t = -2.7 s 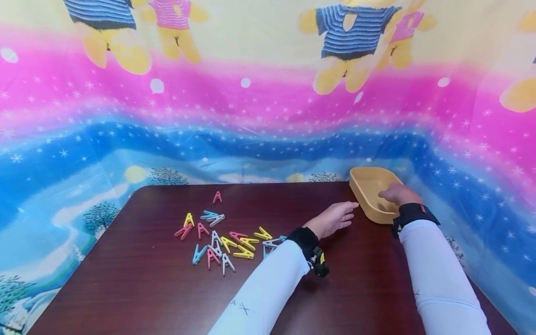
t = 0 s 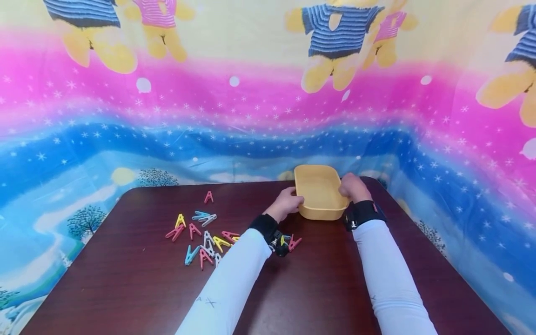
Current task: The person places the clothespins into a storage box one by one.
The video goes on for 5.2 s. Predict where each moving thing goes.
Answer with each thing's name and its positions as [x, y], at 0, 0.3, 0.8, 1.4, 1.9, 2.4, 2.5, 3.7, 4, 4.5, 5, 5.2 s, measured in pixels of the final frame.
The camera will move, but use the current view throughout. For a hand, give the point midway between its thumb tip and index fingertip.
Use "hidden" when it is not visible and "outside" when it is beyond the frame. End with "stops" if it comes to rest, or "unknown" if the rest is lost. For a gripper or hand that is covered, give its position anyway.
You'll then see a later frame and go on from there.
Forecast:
yellow plastic storage box: [321, 192] [304, 192] [277, 193] [252, 195] stops
left hand: [304, 194] [288, 196] [258, 198] [234, 201] [234, 202] [229, 200] [225, 197] [213, 205] [215, 205] [218, 210] [219, 207] [217, 201]

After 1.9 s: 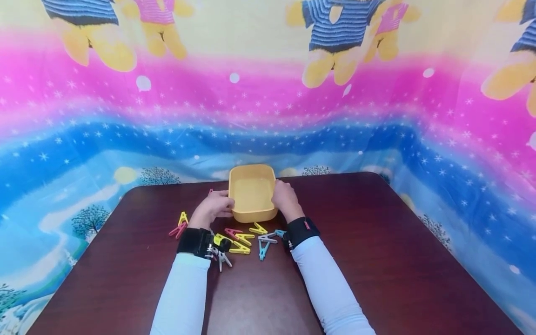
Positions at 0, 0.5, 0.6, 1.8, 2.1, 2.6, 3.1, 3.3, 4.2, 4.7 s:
red clothespin: [211, 192] hidden hidden hidden hidden hidden hidden hidden [249, 193] [252, 202]
left hand: [236, 200] [231, 197] [227, 194] [216, 203] [217, 203] [220, 207] [221, 205] [219, 198] [254, 194] [256, 203]

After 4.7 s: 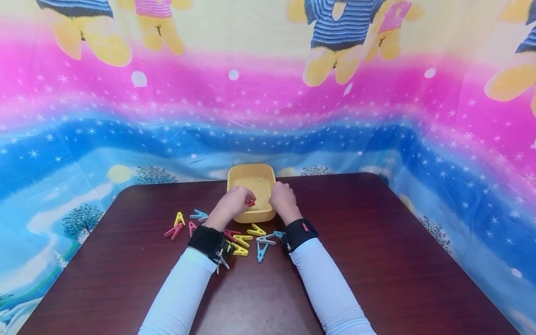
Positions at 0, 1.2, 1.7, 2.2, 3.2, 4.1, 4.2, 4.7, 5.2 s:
blue clothespin: [198, 215] [198, 215] [198, 215] [198, 215] [201, 216] [203, 207] [205, 206] [209, 198] [217, 194]
left hand: [255, 204] [253, 204] [250, 196] [208, 193] [203, 218] [207, 210] [207, 208] [213, 201] [220, 197]

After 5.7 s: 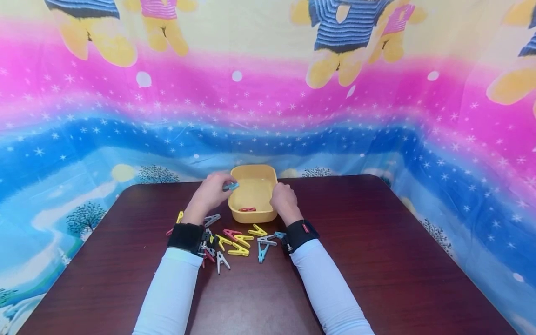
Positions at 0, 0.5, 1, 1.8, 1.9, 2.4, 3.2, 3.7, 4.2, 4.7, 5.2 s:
blue clothespin: [232, 187] [244, 188] [248, 194] [245, 205] stops
left hand: [237, 188] [247, 190] [251, 197] [249, 199] [249, 199] [250, 198] [239, 189] [183, 193] [185, 214] [187, 217] [187, 219]

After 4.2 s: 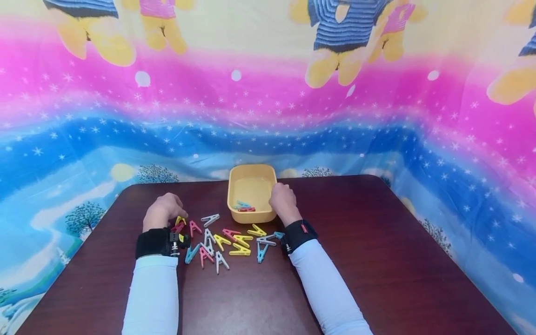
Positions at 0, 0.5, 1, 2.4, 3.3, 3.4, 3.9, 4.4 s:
yellow clothespin: [180, 220] [179, 220] [180, 220] [183, 209] [221, 180] [230, 179] [258, 196] [263, 200]
left hand: [184, 213] [186, 217] [186, 219] [185, 217] [226, 180] [234, 180] [262, 197] [267, 201]

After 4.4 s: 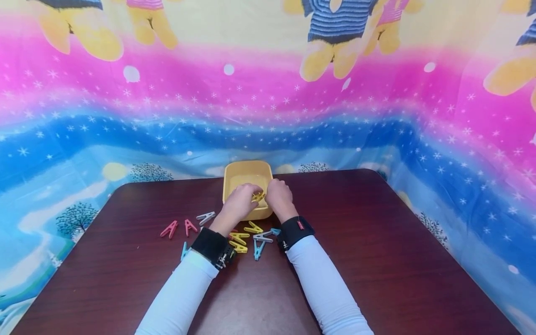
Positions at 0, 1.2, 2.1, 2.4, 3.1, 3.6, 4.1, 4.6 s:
white clothespin: [205, 217] [205, 217] [205, 217] [205, 217] [207, 218] [207, 218] [207, 215] [211, 205]
left hand: [263, 198] [263, 198] [218, 176] [211, 195] [213, 216] [212, 217] [212, 214] [214, 204]

